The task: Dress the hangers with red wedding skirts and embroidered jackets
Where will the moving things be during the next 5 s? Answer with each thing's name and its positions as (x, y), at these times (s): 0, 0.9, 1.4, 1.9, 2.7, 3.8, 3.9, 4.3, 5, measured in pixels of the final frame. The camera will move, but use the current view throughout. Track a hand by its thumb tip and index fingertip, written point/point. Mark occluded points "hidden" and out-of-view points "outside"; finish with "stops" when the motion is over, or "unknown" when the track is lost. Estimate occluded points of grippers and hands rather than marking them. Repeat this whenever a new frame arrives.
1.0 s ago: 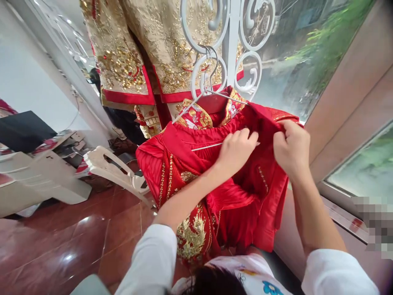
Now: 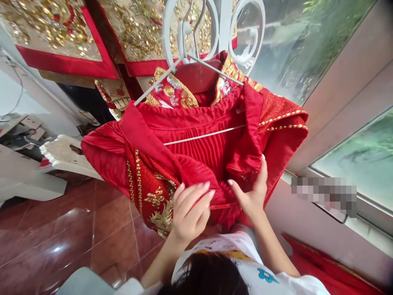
red pleated wedding skirt with gold embroidery: (196, 160) (194, 159) (201, 161) (204, 152) (202, 163) (200, 166) (201, 166) (198, 170) (195, 167)
right hand: (229, 180)/(263, 157) (249, 205)/(262, 225) (213, 203)/(213, 203) (211, 214)/(217, 224) (219, 189)/(222, 196) (224, 193)/(224, 203) (226, 192)/(225, 202) (230, 191)/(229, 200) (229, 181)/(229, 188)

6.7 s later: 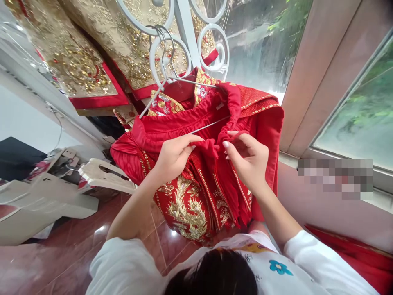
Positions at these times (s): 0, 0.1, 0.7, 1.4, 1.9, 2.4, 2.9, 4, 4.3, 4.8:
red pleated wedding skirt with gold embroidery: (203, 164) (202, 162) (206, 158) (206, 151) (206, 152) (204, 153) (204, 153) (202, 151) (206, 150) (206, 151)
left hand: (194, 145)/(204, 144) (195, 141)/(203, 141) (198, 151)/(207, 154) (222, 140)/(214, 142) (217, 130)/(216, 141) (232, 170)/(229, 148) (229, 163)/(231, 150) (229, 160)/(222, 165) (233, 158)/(228, 162) (247, 157)/(236, 165)
right hand: (227, 145)/(228, 146) (228, 152)/(230, 145) (226, 149)/(240, 145) (225, 146)/(222, 151) (224, 159)/(220, 158) (228, 164)/(235, 174) (232, 158)/(238, 172) (227, 165)/(231, 156) (238, 161)/(231, 156) (252, 167)/(245, 160)

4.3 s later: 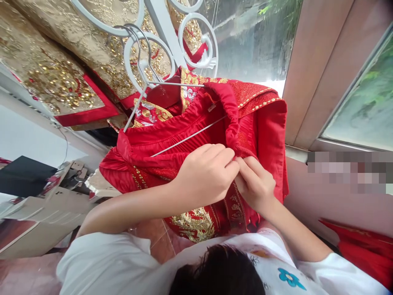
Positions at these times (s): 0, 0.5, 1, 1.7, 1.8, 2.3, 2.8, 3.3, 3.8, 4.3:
left hand: (231, 167)/(225, 171) (246, 165)/(235, 175) (249, 168)/(250, 167) (245, 169)/(236, 169) (244, 170)/(238, 170) (229, 155)/(233, 158) (233, 172)/(233, 159) (228, 177)/(227, 168) (227, 167)/(229, 171) (229, 166)/(225, 165)
right hand: (237, 168)/(229, 164) (254, 173)/(245, 167) (253, 166)/(251, 162) (241, 170)/(254, 151) (241, 170)/(238, 153) (235, 165)/(237, 156) (239, 170)/(236, 162) (239, 173)/(234, 166) stops

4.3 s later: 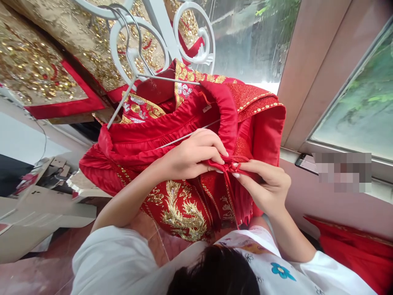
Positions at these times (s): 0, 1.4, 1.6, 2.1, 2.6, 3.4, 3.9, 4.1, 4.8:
red pleated wedding skirt with gold embroidery: (190, 157) (178, 164) (176, 167) (176, 167) (178, 166) (179, 166) (187, 169) stops
left hand: (224, 168)/(220, 167) (217, 170)/(223, 167) (216, 175)/(224, 171) (224, 173)/(224, 166) (228, 177)/(226, 171) (199, 170)/(199, 165) (197, 175)/(205, 173) (193, 182)/(199, 186) (218, 185)/(221, 184)
right hand: (236, 173)/(232, 170) (220, 157)/(227, 164) (223, 167)/(223, 173) (229, 168)/(224, 173) (222, 165)/(221, 168) unknown

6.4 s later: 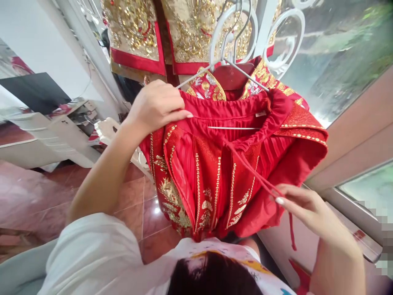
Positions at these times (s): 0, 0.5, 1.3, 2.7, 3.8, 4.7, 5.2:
red pleated wedding skirt with gold embroidery: (227, 160) (226, 169) (219, 168) (214, 167) (228, 163) (228, 157) (226, 156)
left hand: (190, 111)/(175, 111) (182, 110)/(178, 105) (131, 134)/(133, 136) (134, 124)/(146, 124) (210, 148)/(200, 145) (225, 154)/(225, 158) (221, 157)/(222, 161)
right hand: (276, 198)/(277, 200) (213, 124)/(209, 128) (214, 113)/(210, 115) (214, 128)/(222, 131) (232, 139)/(234, 131) (229, 161)/(227, 163) (225, 167)/(227, 173)

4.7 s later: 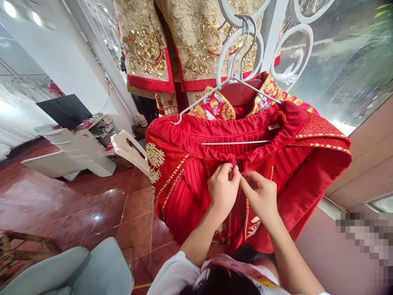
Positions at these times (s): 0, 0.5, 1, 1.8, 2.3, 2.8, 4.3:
red pleated wedding skirt with gold embroidery: (239, 172) (237, 172) (235, 169) (231, 171) (227, 169) (228, 169) (235, 167)
left hand: (236, 168)/(236, 173) (232, 174)/(233, 177) (228, 176)/(227, 181) (239, 180)/(240, 187) (240, 181)/(247, 181) (233, 178)/(239, 177) (233, 194)/(227, 195)
right hand: (241, 176)/(239, 178) (237, 184)/(240, 190) (240, 188)/(242, 192) (252, 181)/(248, 179) (243, 178)/(245, 182) (241, 177)/(241, 183) (238, 183)/(238, 188)

